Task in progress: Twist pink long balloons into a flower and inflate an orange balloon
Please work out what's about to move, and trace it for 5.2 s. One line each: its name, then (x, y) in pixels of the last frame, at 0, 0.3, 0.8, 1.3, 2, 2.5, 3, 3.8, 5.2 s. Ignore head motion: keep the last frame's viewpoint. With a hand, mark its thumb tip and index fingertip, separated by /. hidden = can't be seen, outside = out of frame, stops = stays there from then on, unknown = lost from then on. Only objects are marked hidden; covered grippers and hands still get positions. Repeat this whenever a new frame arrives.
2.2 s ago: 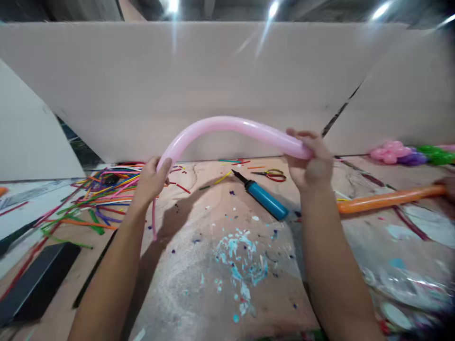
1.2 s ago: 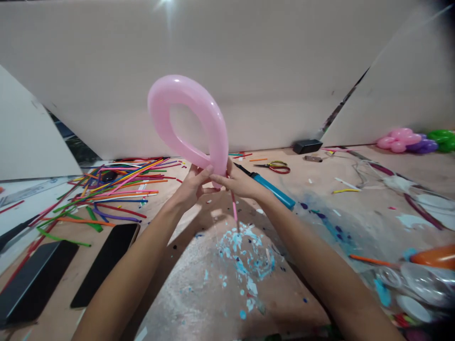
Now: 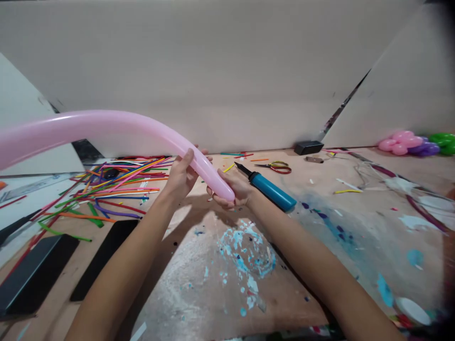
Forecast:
long pink twisting balloon: (114, 123) (130, 101) (145, 100) (139, 100) (144, 184) (140, 195) (117, 218) (117, 234) (213, 165)
left hand: (199, 150)/(201, 149) (210, 163)/(216, 160) (215, 170)/(215, 169) (208, 160)/(204, 163) (219, 191)/(223, 180) (220, 196)/(222, 189) (219, 199)/(210, 209) (215, 181)/(213, 178) (221, 184)/(209, 149)
right hand: (215, 170)/(208, 195) (221, 163)/(216, 188) (221, 163)/(212, 182) (221, 160)/(212, 176) (222, 185)/(230, 194) (225, 192)/(228, 197) unknown

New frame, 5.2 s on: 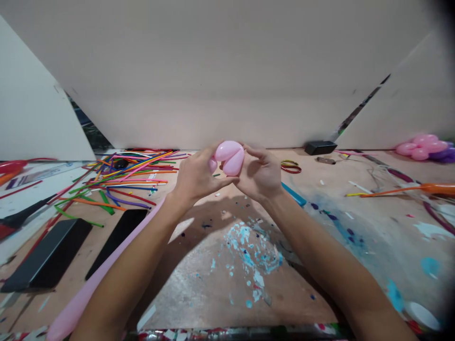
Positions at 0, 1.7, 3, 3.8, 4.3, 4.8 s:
long pink twisting balloon: (227, 158) (216, 153) (211, 153) (226, 142) (206, 148) (218, 143)
right hand: (243, 146)/(227, 146) (223, 168)/(224, 170) (222, 165)/(225, 172) (232, 160)/(235, 165) (223, 166)/(218, 167) (222, 159)/(224, 166)

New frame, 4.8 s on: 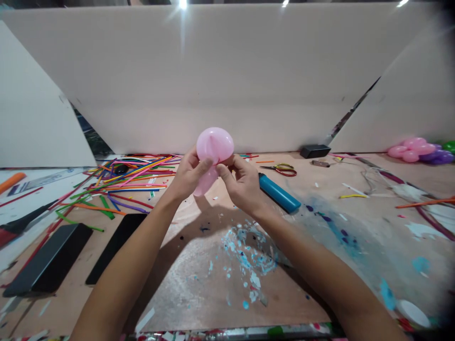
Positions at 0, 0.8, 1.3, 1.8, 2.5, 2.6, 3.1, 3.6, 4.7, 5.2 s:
long pink twisting balloon: (214, 150) (212, 157) (212, 157) (210, 156) (208, 158) (210, 155) (216, 151) (216, 150) (215, 158) (215, 158)
left hand: (211, 158)/(216, 151) (216, 154)/(225, 162) (234, 165)/(208, 148) (220, 152)/(220, 164) unknown
right hand: (217, 165)/(220, 171) (223, 170)/(220, 172) (221, 169)/(224, 178) (217, 172)/(217, 175) (222, 173)/(220, 177) (222, 170)/(221, 174) (224, 164)/(223, 166) stops

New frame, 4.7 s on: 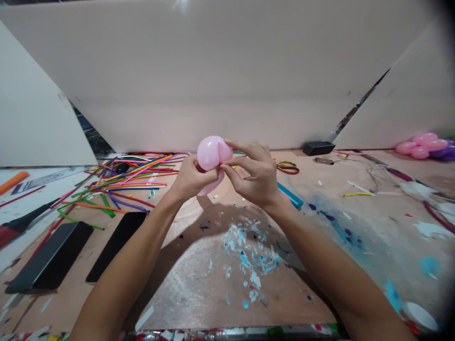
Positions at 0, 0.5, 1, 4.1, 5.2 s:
long pink twisting balloon: (213, 155) (212, 156) (217, 156) (221, 166) (227, 167)
left hand: (220, 172)/(211, 173) (220, 172)/(214, 174) (220, 170)/(216, 171) (226, 181)/(218, 143) (226, 178)/(218, 172)
right hand: (222, 165)/(222, 167) (224, 162)/(222, 166) (224, 163)/(230, 146) (226, 166)/(226, 163) (232, 145)/(229, 155)

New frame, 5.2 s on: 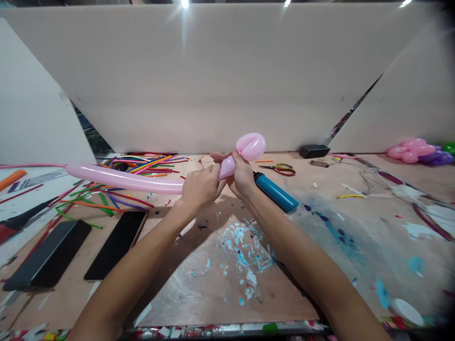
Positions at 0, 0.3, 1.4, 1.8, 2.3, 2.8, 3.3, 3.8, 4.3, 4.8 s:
long pink twisting balloon: (226, 168) (224, 167) (232, 174) (229, 173) (232, 179) (229, 177) (229, 170) (238, 173) (232, 160) (227, 156)
left hand: (225, 178)/(217, 172) (221, 175)/(218, 174) (228, 182)/(222, 181) (234, 183)/(225, 167) (229, 187)/(221, 183) (232, 186)/(220, 177) (228, 179)/(218, 174) (241, 180)/(228, 196) (231, 172)/(220, 172) (223, 170)/(214, 158)
right hand: (231, 146)/(228, 156) (222, 152)/(221, 162) (230, 149)/(236, 165) (246, 139)/(241, 149) (242, 147)/(242, 158) (247, 147)/(246, 155) (237, 149)/(243, 151) (246, 144)/(249, 140) (231, 163)/(238, 156) (229, 158)/(233, 149)

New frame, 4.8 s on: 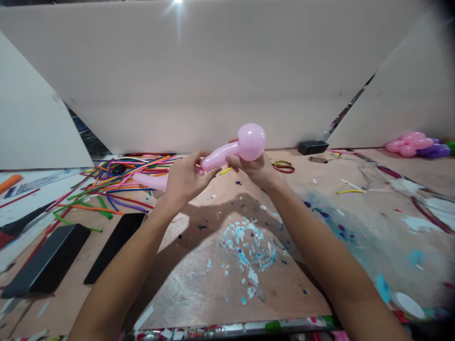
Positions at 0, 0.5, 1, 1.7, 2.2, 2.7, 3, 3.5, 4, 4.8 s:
long pink twisting balloon: (224, 155) (225, 151) (224, 152) (230, 175) (231, 168) (230, 180) (226, 179) (215, 165) (212, 161) (223, 149)
left hand: (220, 169)/(211, 158) (222, 168)/(225, 170) (220, 165)/(217, 158) (228, 193)/(225, 173) (232, 198)/(232, 183) (231, 209)/(234, 155) (233, 205)/(232, 163) (226, 191)/(213, 145) (223, 177)/(203, 132) (220, 164)/(213, 151)
right hand: (226, 157)/(230, 148) (224, 167)/(232, 151) (233, 154)/(230, 149) (236, 176)/(235, 176) (227, 197)/(225, 189) (229, 208)/(221, 192) (225, 205)/(227, 198) (211, 190)/(214, 157) (208, 187)/(207, 171) (225, 155)/(231, 149)

